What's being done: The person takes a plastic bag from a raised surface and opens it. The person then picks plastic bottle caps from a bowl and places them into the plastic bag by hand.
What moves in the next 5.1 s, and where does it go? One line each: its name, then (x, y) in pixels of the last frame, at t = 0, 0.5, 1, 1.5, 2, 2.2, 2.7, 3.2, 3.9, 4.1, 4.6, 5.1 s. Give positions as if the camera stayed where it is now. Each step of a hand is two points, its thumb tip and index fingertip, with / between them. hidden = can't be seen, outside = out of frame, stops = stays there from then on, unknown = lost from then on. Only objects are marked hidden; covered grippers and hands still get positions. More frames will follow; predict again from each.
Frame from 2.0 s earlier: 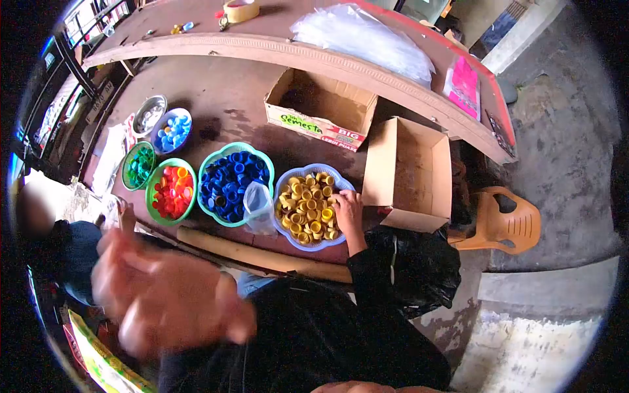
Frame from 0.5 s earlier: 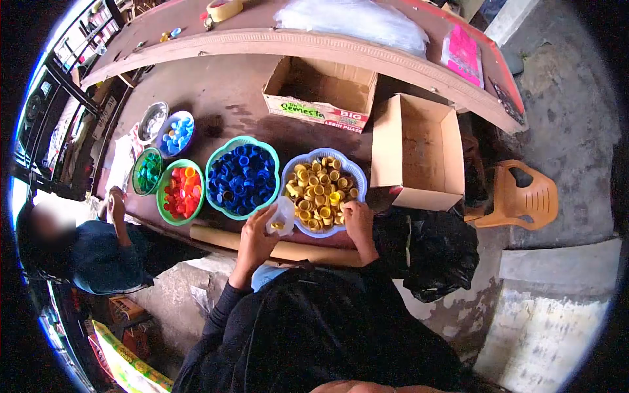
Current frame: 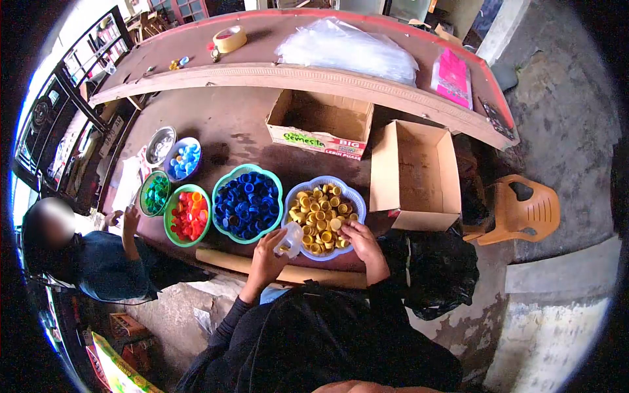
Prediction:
clear plastic bag: (289, 241) (287, 245) (287, 247) (283, 245) (261, 233) (254, 224) (270, 214) (286, 224) (293, 220) (293, 220) (276, 234) (275, 251)
gold bottle cap: (336, 225) (346, 242) hidden hidden hidden hidden hidden hidden hidden hidden hidden hidden
left hand: (285, 256)/(284, 231) (282, 261)/(281, 235) (285, 261)/(283, 235) (278, 260)/(278, 232) (257, 247)/(250, 223) (243, 241)/(236, 213) (232, 212)/(230, 192) (242, 213)/(242, 198) (267, 216)/(262, 193) (268, 216)/(264, 195) (254, 258)/(250, 230) (271, 265)/(273, 239)
right hand: (343, 226)/(340, 222) (345, 242)/(350, 236) (295, 246)/(295, 233) (295, 216)/(292, 209) (297, 210)/(297, 206) (307, 224)/(302, 215) (302, 241)/(300, 235) (324, 243)/(319, 239) (318, 246)/(311, 248) (317, 246)/(311, 246) (322, 242)/(319, 232) (314, 238)/(311, 227)

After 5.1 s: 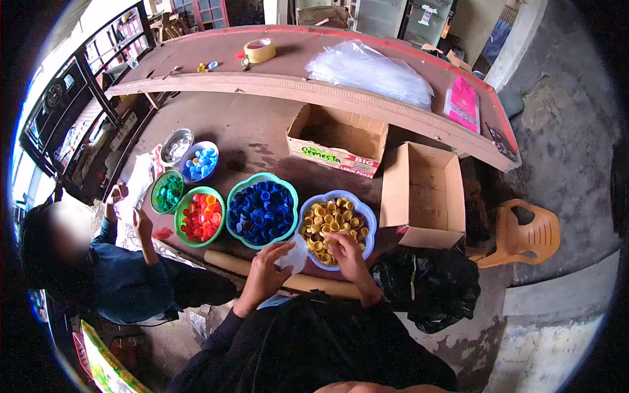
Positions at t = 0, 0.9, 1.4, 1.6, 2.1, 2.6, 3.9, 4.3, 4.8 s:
clear plastic bag: (293, 254) (302, 257) (308, 253) (302, 248) (303, 225) (307, 224) (296, 235) (293, 245) (292, 239)
gold bottle cap: hidden hidden (323, 240) (330, 237) (343, 240) (351, 248) (320, 221) (301, 225) hidden
left hand: (289, 268)/(294, 243) (301, 262)/(302, 240) (304, 264)/(305, 240) (298, 257)/(293, 235) (302, 209)/(295, 193) (311, 207)/(304, 193) (294, 246)/(288, 221) (290, 257)/(284, 230) (287, 249)/(280, 226)
right hand: (329, 246)/(327, 235) (317, 252)/(310, 241) (328, 243)/(327, 235) (334, 239)/(335, 230) (345, 244)/(346, 235) (353, 251)/(353, 242) (324, 227)/(325, 214) (305, 231)/(306, 218) (348, 218)/(348, 210)

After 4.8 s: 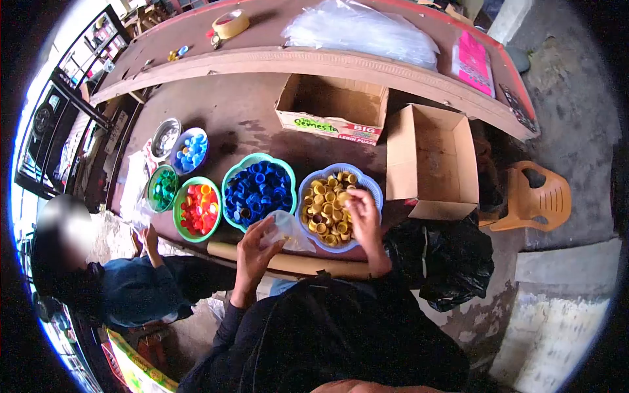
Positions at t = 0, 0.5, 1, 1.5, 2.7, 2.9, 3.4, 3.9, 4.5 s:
clear plastic bag: (287, 232) (289, 222) (288, 229) (286, 231) (290, 238) (295, 235) (303, 232) (306, 234) (296, 235)
gold bottle cap: hidden (354, 214) (351, 220) (349, 227) (370, 215) (365, 225) (364, 221) hidden hidden
left hand: (283, 244)/(272, 218) (287, 227)/(276, 203) (287, 232)/(276, 208) (286, 234)/(274, 210) (287, 252)/(279, 224) (292, 250)/(283, 223) (298, 244)/(293, 218) (306, 251)/(298, 223) (295, 248)/(287, 222)
right hand: (348, 201)/(348, 191) (357, 218)/(358, 208) (355, 226)/(356, 216) (352, 229)/(353, 219) (369, 214)/(369, 210) (365, 226)/(367, 220) (365, 225)/(370, 218) (315, 240)/(315, 222) (366, 220)/(368, 218)

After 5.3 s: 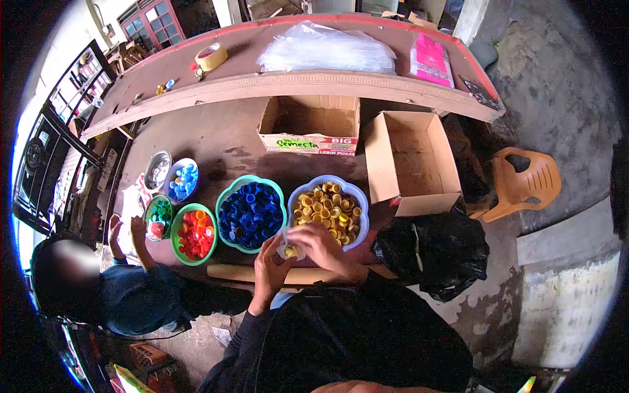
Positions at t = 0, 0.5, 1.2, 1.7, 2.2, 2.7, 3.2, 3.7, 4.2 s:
gold bottle cap: hidden hidden hidden (309, 219) (326, 224) hidden hidden hidden hidden
right hand: (293, 244)/(288, 237) (305, 211)/(311, 203) (297, 223)/(294, 217) (310, 222)/(308, 214) (325, 228)/(328, 216) (320, 226)/(320, 220) (337, 242)/(339, 240) (333, 230)/(332, 231) (325, 223)/(323, 219)

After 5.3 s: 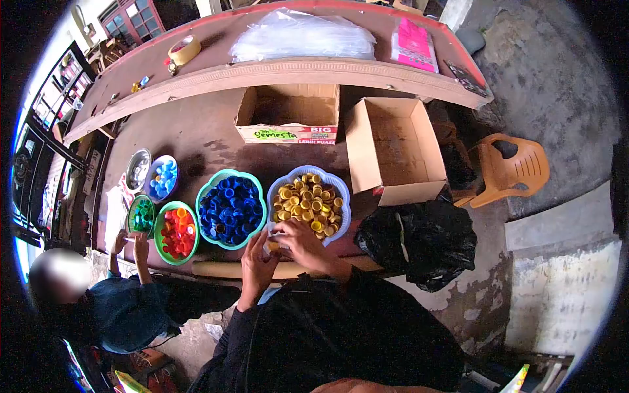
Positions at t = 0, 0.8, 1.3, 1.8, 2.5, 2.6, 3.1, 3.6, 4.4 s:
right hand: (279, 242)/(276, 236) (318, 221)/(321, 218) (330, 213)/(329, 208) (329, 229)/(332, 225) (283, 246)/(281, 237) (284, 245)/(281, 239) (308, 196)/(312, 196) (312, 199)/(314, 199) (323, 211)/(317, 207)

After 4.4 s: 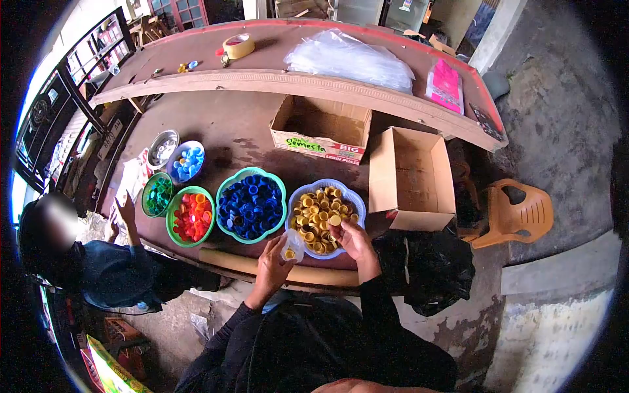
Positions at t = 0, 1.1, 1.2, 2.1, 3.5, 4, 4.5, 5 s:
clear plastic bag: (292, 248) (281, 244) (280, 242) (282, 224) (277, 224) (280, 219) (282, 216) (278, 222)
left hand: (293, 260)/(286, 234) (283, 258)/(276, 231) (282, 257)/(276, 230) (280, 240)/(278, 213) (276, 238)/(275, 211) (279, 232)/(277, 206) (281, 229)/(279, 203) (276, 235)/(275, 209)
right hand: (342, 221)/(337, 218) (319, 201)/(315, 198) (323, 203)/(317, 200) (350, 212)/(350, 210) (317, 216)/(316, 210) (350, 215)/(352, 214) (303, 210)/(305, 209) (322, 210)/(324, 209)

